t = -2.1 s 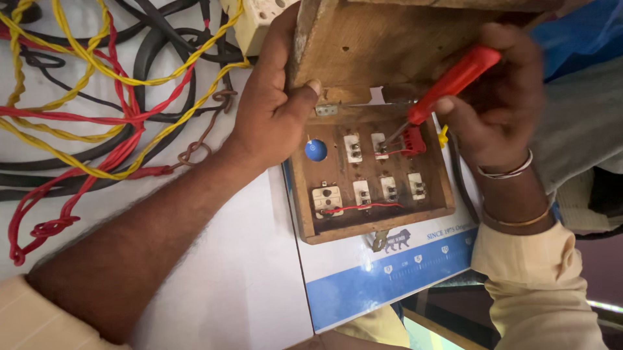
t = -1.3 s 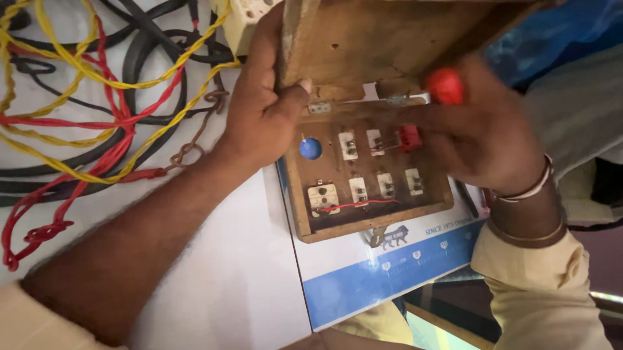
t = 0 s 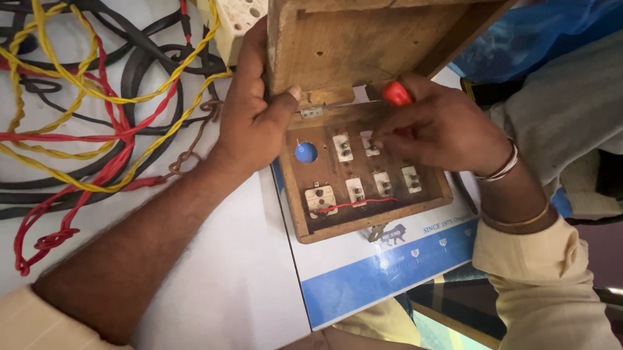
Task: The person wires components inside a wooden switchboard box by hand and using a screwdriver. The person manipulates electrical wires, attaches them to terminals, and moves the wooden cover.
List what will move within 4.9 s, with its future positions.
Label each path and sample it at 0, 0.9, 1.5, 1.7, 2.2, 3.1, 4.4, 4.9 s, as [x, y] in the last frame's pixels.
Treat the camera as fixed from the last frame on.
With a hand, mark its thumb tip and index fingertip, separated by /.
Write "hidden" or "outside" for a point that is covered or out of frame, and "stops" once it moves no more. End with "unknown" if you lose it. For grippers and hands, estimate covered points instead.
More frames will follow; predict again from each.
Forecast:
red-handled screwdriver: [396, 94] [523, 44] [444, 53] [452, 47] [442, 58] [444, 66] [428, 150] [383, 177]
wooden switchboard box with hinged lid: [363, 111] [360, 110] [358, 111] [350, 113] [343, 115] [344, 115] [363, 119] [364, 118]
left hand: [292, 91]/[274, 25] [287, 92]/[271, 24] [289, 88]/[265, 10] [310, 112]/[300, 60] [348, 148]/[352, 144] [341, 148]/[356, 129] [301, 57]/[275, 13] [303, 60]/[276, 11]
right hand: [387, 145]/[383, 132] [464, 73]/[472, 57] [401, 63]/[404, 68] [400, 67]/[407, 59] [392, 71]/[403, 62] [396, 71]/[407, 66] [409, 152]/[443, 123] [387, 194]/[379, 172]

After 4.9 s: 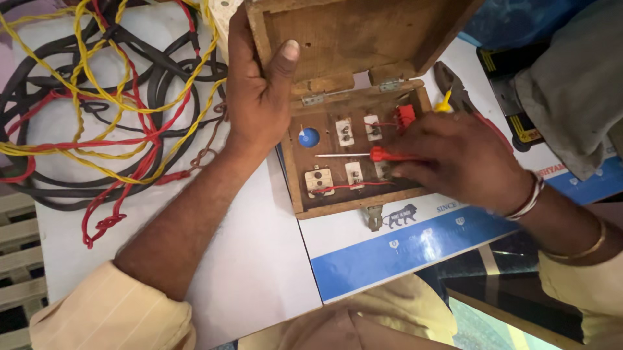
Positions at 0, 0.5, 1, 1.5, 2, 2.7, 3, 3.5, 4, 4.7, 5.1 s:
short thin red wire: [386, 124] hidden hidden hidden hidden hidden hidden hidden [365, 128] [361, 127] [355, 129]
left hand: [292, 48]/[264, 7] [297, 51]/[265, 6] [293, 53]/[259, 8] [293, 62]/[260, 15] [291, 70]/[263, 17] [288, 63]/[259, 13] [287, 62]/[258, 13] [285, 62]/[257, 17] [285, 63]/[254, 16] [284, 62]/[257, 18] [281, 63]/[246, 17]
right hand: [398, 173]/[387, 151] [373, 126]/[366, 113] [385, 131]/[382, 119] [380, 126]/[385, 116] [378, 130]/[378, 121] [378, 132]/[379, 122] [376, 132]/[375, 121] [378, 130]/[372, 121] [377, 135]/[372, 130] [375, 134]/[369, 126] [364, 137]/[364, 130]

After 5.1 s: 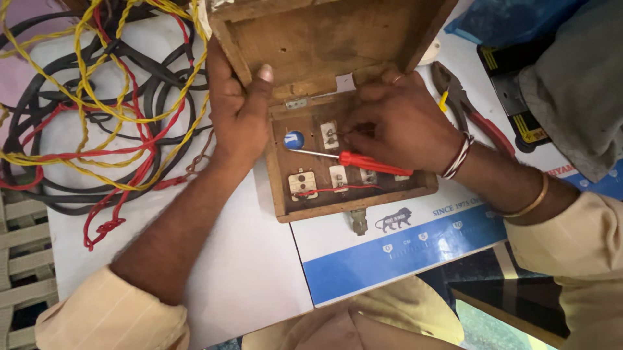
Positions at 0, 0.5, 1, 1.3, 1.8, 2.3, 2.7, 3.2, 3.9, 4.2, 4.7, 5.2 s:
right hand: [350, 142]/[350, 134] [350, 143]/[352, 138] [349, 142]/[348, 136] [347, 143]/[347, 134] [348, 141]/[348, 132] [349, 138]/[348, 134] [344, 136]/[344, 131] [342, 136]/[338, 130] [336, 147]/[323, 137] [336, 141]/[320, 133] [354, 134]/[329, 116] [348, 136]/[349, 133]

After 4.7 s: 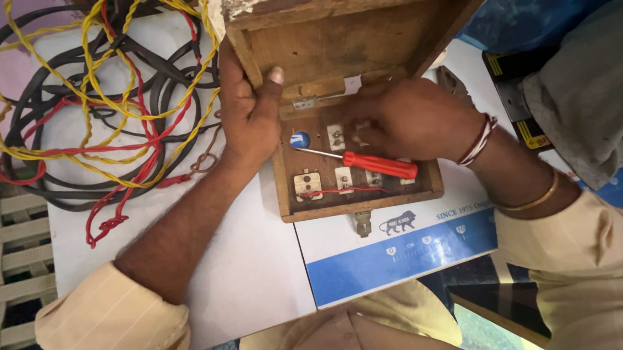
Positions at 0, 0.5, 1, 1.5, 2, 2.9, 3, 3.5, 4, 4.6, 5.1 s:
red-handled screwdriver: [359, 160] [359, 160] [359, 160] [359, 160] [360, 160] [399, 86] [404, 56] [379, 64] [373, 73] stops
right hand: [361, 136]/[336, 118] [354, 138]/[355, 135] [353, 139]/[351, 133] [374, 130]/[350, 116] [418, 199]/[376, 181] [424, 96]/[407, 65] [426, 59]/[425, 17] [390, 69]/[407, 2] [366, 80]/[402, 23] [361, 78]/[403, 23] [355, 78]/[396, 21]

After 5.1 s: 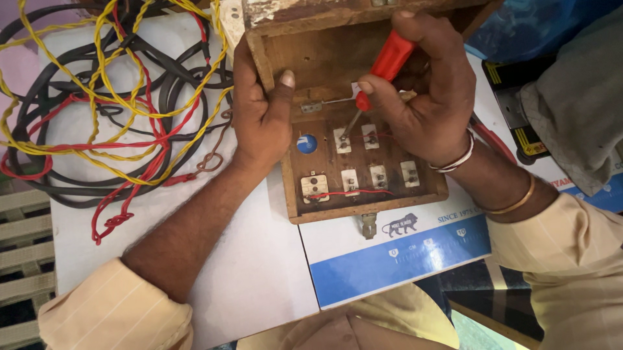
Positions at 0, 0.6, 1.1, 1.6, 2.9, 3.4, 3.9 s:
red-handled screwdriver: [380, 75] [366, 83] [368, 93] [392, 78] [354, 106] [353, 105] [417, 65]
right hand: [363, 81]/[407, 28] [362, 98]/[384, 35] [361, 108]/[381, 43] [383, 85]/[419, 35] [358, 149]/[363, 142] [353, 149]/[353, 136] [408, 104]/[399, 26]

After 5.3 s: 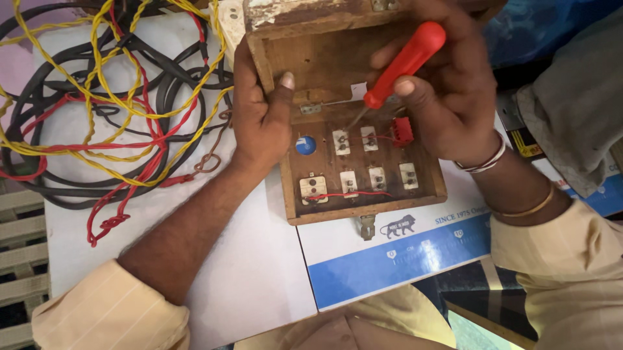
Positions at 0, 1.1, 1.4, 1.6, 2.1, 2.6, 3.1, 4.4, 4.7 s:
red-handled screwdriver: [395, 75] [386, 83] [384, 85] [384, 83] [379, 86] [376, 88] [376, 86] [367, 86] [373, 83]
right hand: [399, 81]/[424, 11] [400, 87]/[419, 8] [397, 87]/[417, 9] [396, 89]/[417, 10] [390, 94]/[406, 21] [384, 99]/[398, 29] [377, 104]/[391, 33] [363, 114]/[388, 38] [369, 105]/[402, 33]

